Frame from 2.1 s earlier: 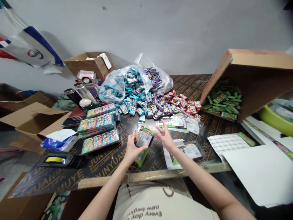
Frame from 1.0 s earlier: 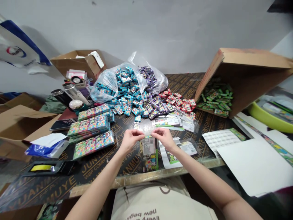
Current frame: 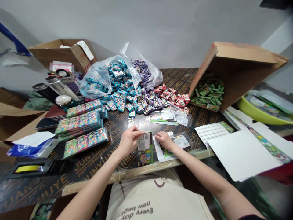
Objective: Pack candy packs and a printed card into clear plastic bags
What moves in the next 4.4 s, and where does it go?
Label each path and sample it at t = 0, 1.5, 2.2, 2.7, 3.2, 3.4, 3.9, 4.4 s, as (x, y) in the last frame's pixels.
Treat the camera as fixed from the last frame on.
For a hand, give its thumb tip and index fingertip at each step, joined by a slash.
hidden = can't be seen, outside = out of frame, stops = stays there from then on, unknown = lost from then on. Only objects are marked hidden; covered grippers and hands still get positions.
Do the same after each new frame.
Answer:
clear bag with printed card and candy: (145, 149) (137, 147) (139, 148) (133, 153) (128, 154) (126, 155) (106, 138) (90, 135)
left hand: (142, 134)/(146, 134) (135, 150)/(141, 135) (139, 136)/(139, 129) (134, 140)/(136, 137) (131, 143)/(130, 141) (133, 140)/(130, 141) (107, 146)/(104, 137) (103, 140)/(102, 131)
right hand: (157, 138)/(156, 141) (159, 135)/(158, 135) (154, 130)/(153, 122) (145, 137)/(141, 129) (131, 138)/(134, 138) (131, 138)/(135, 138) (155, 120)/(155, 117) (182, 118)/(188, 108)

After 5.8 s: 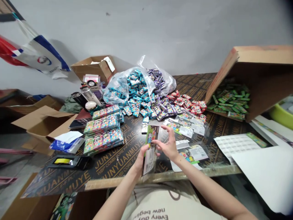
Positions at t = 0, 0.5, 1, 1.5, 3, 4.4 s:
clear bag with printed card: (151, 150) (150, 160) (150, 155) (154, 144) (155, 157) (132, 158)
blue candy pack: (146, 120) (146, 120) (146, 120) (146, 120) (146, 120) (142, 131)
left hand: (147, 144)/(158, 143) (153, 155)/(156, 151) (149, 149)/(152, 153) (152, 152)/(153, 149) (153, 144)/(152, 143) (139, 133)/(144, 135)
right hand: (155, 140)/(162, 128) (157, 154)/(152, 140) (155, 141)/(153, 137) (157, 144)/(156, 139) (159, 141)/(157, 142) (144, 135)/(146, 116)

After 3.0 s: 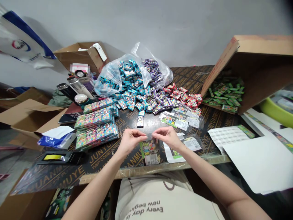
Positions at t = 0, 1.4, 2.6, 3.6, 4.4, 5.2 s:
clear bag with printed card: (150, 151) (126, 152) (134, 144) (138, 142) (134, 146) (131, 149)
blue candy pack: (141, 113) (135, 122) (148, 139) hidden hidden hidden
purple candy pack: (141, 122) (141, 122) (141, 122) (153, 135) hidden hidden
red candy pack: hidden hidden hidden hidden (193, 99) (149, 135)
left hand: (148, 138)/(147, 138) (134, 128)/(139, 129) (140, 151)/(137, 131) (142, 148)/(140, 129) (147, 150)/(152, 139) (152, 137)/(152, 139)
right hand: (154, 135)/(152, 136) (138, 129)/(141, 109) (150, 152)/(149, 131) (154, 146)/(147, 127) (190, 102)/(195, 98) (154, 147)/(153, 125)

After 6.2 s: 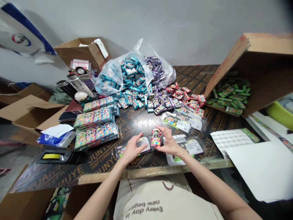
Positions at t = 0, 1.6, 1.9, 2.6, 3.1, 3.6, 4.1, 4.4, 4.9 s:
clear bag with printed card: (134, 149) hidden (143, 142) (139, 155) (150, 148) (152, 153) (154, 154) stops
green candy pack: hidden (234, 105) (212, 107) (160, 151) hidden hidden hidden hidden hidden
right hand: (156, 147)/(156, 128) (227, 107)/(246, 105) (208, 109)/(224, 98) (163, 159)/(150, 142) (158, 127)/(161, 121) (157, 134)/(157, 126) (158, 134)/(158, 133) (164, 136)/(158, 137) (173, 138)/(172, 138)

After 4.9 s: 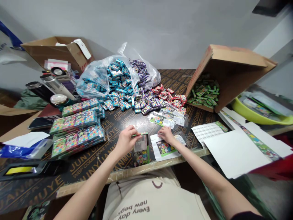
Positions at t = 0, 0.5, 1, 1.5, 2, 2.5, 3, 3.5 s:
clear bag with printed card: (141, 149) (139, 151) (138, 152) (133, 145) (127, 145) (122, 148) (138, 149) (138, 150)
left hand: (142, 136)/(140, 138) (137, 137)/(137, 139) (138, 138)/(135, 140) (125, 145)/(130, 132) (136, 162)/(144, 153) (132, 157)/(138, 147) (133, 135)/(134, 132) (134, 136)/(137, 134)
right hand: (159, 135)/(158, 136) (153, 124)/(153, 126) (135, 135)/(138, 135) (163, 133)/(162, 132) (162, 134)/(159, 134) (162, 134)/(161, 133) stops

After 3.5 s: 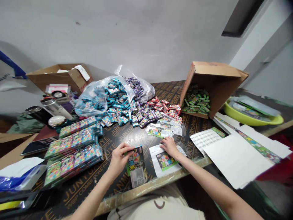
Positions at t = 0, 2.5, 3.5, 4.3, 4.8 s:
clear bag with printed card: (136, 167) (69, 163) (70, 161) stops
clear bag with printed card: (159, 132) (158, 132) (131, 167) (130, 158) (138, 162)
left hand: (133, 152)/(135, 149) (93, 161)/(89, 151) (134, 167)/(140, 155) (127, 155)/(129, 161) (131, 151)/(136, 149)
right hand: (161, 145)/(161, 143) (164, 130)/(159, 128) (140, 163)/(138, 151) (138, 165)/(133, 155) (147, 137)/(141, 137)

